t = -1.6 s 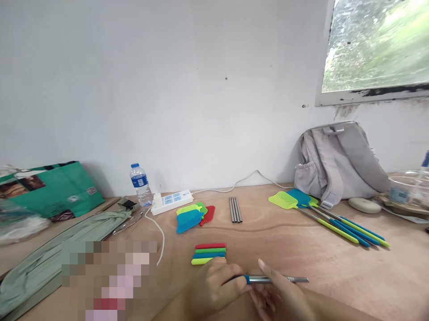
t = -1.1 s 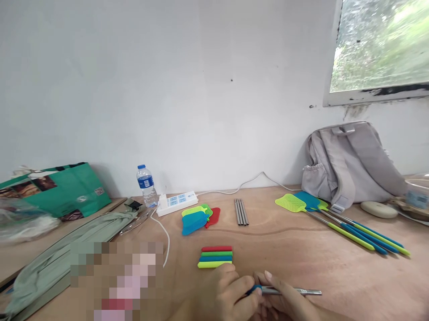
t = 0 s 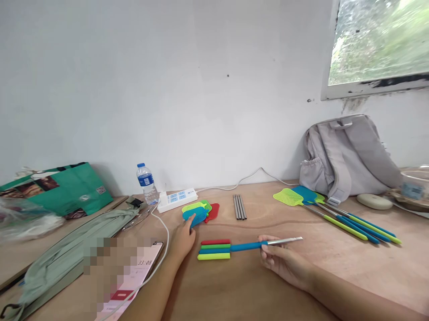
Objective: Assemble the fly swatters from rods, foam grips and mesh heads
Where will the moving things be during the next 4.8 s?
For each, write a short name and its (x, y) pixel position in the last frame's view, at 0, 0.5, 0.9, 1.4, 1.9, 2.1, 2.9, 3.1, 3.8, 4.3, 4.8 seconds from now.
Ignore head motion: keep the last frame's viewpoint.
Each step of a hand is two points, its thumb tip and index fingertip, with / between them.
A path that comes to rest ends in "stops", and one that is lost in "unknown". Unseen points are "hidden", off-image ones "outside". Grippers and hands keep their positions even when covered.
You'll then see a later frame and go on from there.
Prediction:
blue foam grip: (245, 246) (279, 250) (275, 236) (273, 243) (271, 234) (274, 235) (276, 246) (274, 244) (341, 209) (354, 222) (354, 222)
metal rod: (282, 241) (271, 214) (255, 219) (247, 231) (249, 232) (253, 238) (257, 247) (255, 246) (316, 196) (327, 207) (327, 207)
blue mesh swatter head: (195, 216) (195, 209) (202, 221) (212, 239) (212, 243) (214, 249) (219, 260) (217, 257) (285, 181) (298, 193) (298, 193)
lime yellow mesh swatter head: (192, 206) (192, 206) (192, 206) (192, 206) (192, 206) (192, 206) (192, 206) (192, 206) (192, 206) (193, 215) (202, 220)
left hand: (191, 230)/(195, 214) (186, 216)/(183, 214) unknown
right hand: (264, 248)/(261, 242) (269, 223)/(270, 233) (267, 235)/(265, 237) (265, 244)/(261, 242) (269, 237)/(258, 232) (271, 239)/(260, 235) (269, 249)/(266, 254) (270, 250)/(266, 248) (329, 208)/(330, 203) (292, 225)/(285, 223) (249, 217)/(245, 217)

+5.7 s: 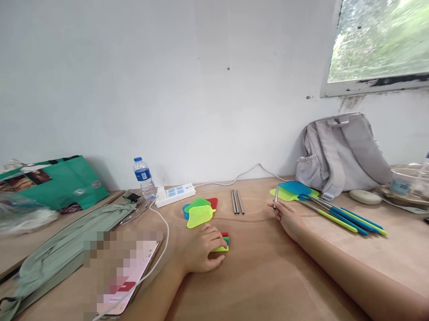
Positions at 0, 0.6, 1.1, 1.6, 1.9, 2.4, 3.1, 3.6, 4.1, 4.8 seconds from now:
lime yellow foam grip: (219, 250) (233, 253) (237, 243) (241, 252) (237, 250) (242, 251) (240, 252) (249, 261) (254, 269) (261, 219)
metal rod: (276, 196) (275, 239) (274, 234) (275, 237) (277, 239) (278, 246) (279, 239) (288, 258) (294, 268) (298, 228)
left hand: (222, 258)/(228, 253) (236, 251)/(238, 238) (240, 248)/(237, 243) (247, 255)/(246, 251) (243, 255)/(246, 248) (240, 259)/(247, 258) (242, 256)/(244, 256) (256, 271)/(250, 275) (261, 278)/(254, 277) (198, 226)/(200, 215)
right hand: (274, 203)/(272, 204) (267, 232)/(263, 247) (265, 224)/(264, 234) (263, 236)/(264, 240) (265, 237)/(263, 243) (257, 241)/(271, 260) (267, 231)/(279, 253) (261, 253)/(260, 276) (259, 251)/(257, 280) (268, 220)/(270, 224)

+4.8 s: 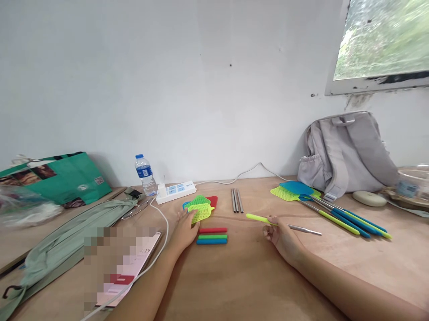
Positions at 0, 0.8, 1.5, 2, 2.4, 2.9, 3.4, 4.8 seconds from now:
lime yellow foam grip: (259, 218) (267, 221) (266, 227) (273, 229) (274, 233) (276, 238) (339, 208) (346, 214)
metal rod: (297, 228) (245, 205) (238, 218) (249, 230) (252, 236) (252, 239) (314, 196) (320, 202)
lime yellow mesh swatter head: (200, 211) (198, 213) (205, 222) (212, 236) (215, 242) (214, 241) (284, 180) (291, 190)
left hand: (197, 223)/(200, 213) (190, 209)/(191, 205) (200, 212)/(200, 208) (215, 230)/(212, 223) (220, 238)/(222, 230) (215, 231)/(217, 228) (205, 221)/(209, 219) (207, 227)/(213, 227)
right hand: (267, 219)/(269, 224) (263, 220)/(257, 215) (261, 229)/(252, 224) (266, 233)/(263, 233) (267, 237)/(276, 246) (267, 241)/(272, 247) (322, 207)/(320, 204) (246, 213)/(249, 211)

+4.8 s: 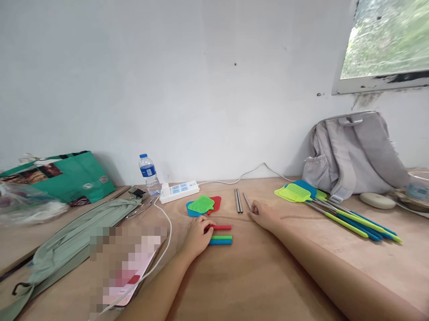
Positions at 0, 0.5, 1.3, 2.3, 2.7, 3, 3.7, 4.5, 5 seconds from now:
red foam grip: (221, 227) (222, 223) (238, 230) (266, 252) (257, 231) (259, 232) (261, 230) (266, 248) (290, 287)
metal rod: (248, 203) (277, 210) (284, 233) (295, 242) (294, 231) (293, 228) (294, 229) (279, 221) (249, 244)
red mesh swatter head: (215, 203) (215, 203) (215, 203) (215, 203) (215, 203) (215, 203) (216, 209) (192, 201) (206, 208)
left hand: (212, 227)/(217, 227) (213, 222)/(216, 227) (222, 226)/(228, 233) (256, 259)/(259, 262) (205, 215)/(214, 213) (197, 225)/(214, 214) (204, 218)/(205, 212) (193, 208)/(194, 208) (221, 220)/(220, 218)
right hand: (251, 213)/(253, 212) (266, 217)/(267, 218) (270, 221)/(263, 231) (267, 234)/(256, 253) (264, 223)/(258, 233) (264, 225)/(262, 228) (264, 225)/(265, 229) (262, 220)/(266, 235) (252, 254)/(252, 265)

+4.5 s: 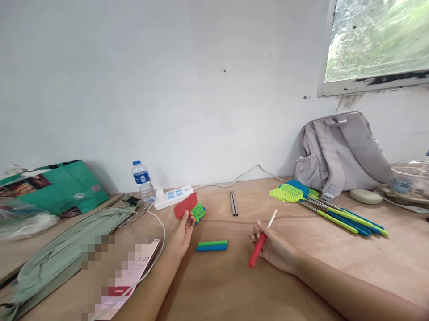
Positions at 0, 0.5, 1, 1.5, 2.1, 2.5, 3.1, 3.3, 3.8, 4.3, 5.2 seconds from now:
red foam grip: (257, 250) (280, 287) (282, 288) (284, 286) (288, 273) (355, 215) (359, 217) stops
metal rod: (270, 222) (241, 247) (241, 249) (245, 251) (251, 235) (307, 197) (324, 202) stops
red mesh swatter head: (186, 206) (198, 213) (206, 216) (211, 220) (220, 206) (279, 186) (296, 189) stops
metal rod: (235, 203) (235, 203) (235, 203) (235, 203) (235, 203) (235, 203) (235, 203) (235, 203) (239, 204) (260, 209) (256, 233)
left hand: (188, 214)/(188, 214) (215, 224)/(214, 222) (223, 231)/(221, 228) (229, 237)/(229, 233) (226, 237)/(222, 222) (204, 229)/(207, 227) (209, 236)/(216, 236) (210, 236)/(217, 238) (215, 245)/(221, 245) (218, 241)/(223, 242) (221, 238)/(225, 242)
right hand: (255, 221)/(260, 237) (246, 256)/(246, 268) (247, 258)/(246, 270) (249, 257)/(249, 270) (254, 241)/(253, 243) (314, 201)/(306, 197) (268, 222)/(260, 214) (246, 222)/(240, 214) (245, 216)/(244, 214) (250, 214)/(252, 217) (242, 226)/(239, 235)

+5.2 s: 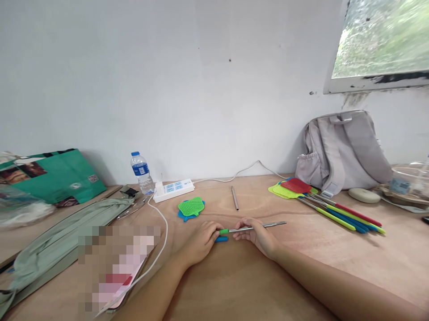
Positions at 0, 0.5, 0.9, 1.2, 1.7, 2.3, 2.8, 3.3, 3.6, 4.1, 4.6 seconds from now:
green foam grip: (222, 232) (226, 232) (242, 251) (247, 257) (224, 234) (233, 244) (235, 242) (252, 223) (250, 221) (238, 214) (239, 220)
metal rod: (257, 227) (262, 226) (273, 246) (275, 250) (248, 222) (256, 231) (260, 226) (258, 203) (238, 196) (224, 197) (216, 211)
left hand: (220, 232)/(224, 235) (223, 234)/(231, 230) (243, 257)/(246, 251) (247, 262)/(247, 261) (228, 234)/(226, 236) (236, 244)/(236, 250) (238, 245)/(237, 245) (188, 220)/(196, 205) (194, 219)/(204, 212) (195, 216)/(203, 211) (198, 216)/(208, 208)
right hand: (243, 220)/(239, 228) (248, 215)/(240, 223) (244, 235)/(229, 248) (245, 238)/(226, 241) (249, 212)/(256, 226) (251, 226)/(256, 238) (242, 229)/(245, 242) (245, 215)/(250, 219) (241, 222)/(249, 221) (238, 219)/(238, 221) (236, 221)/(239, 225)

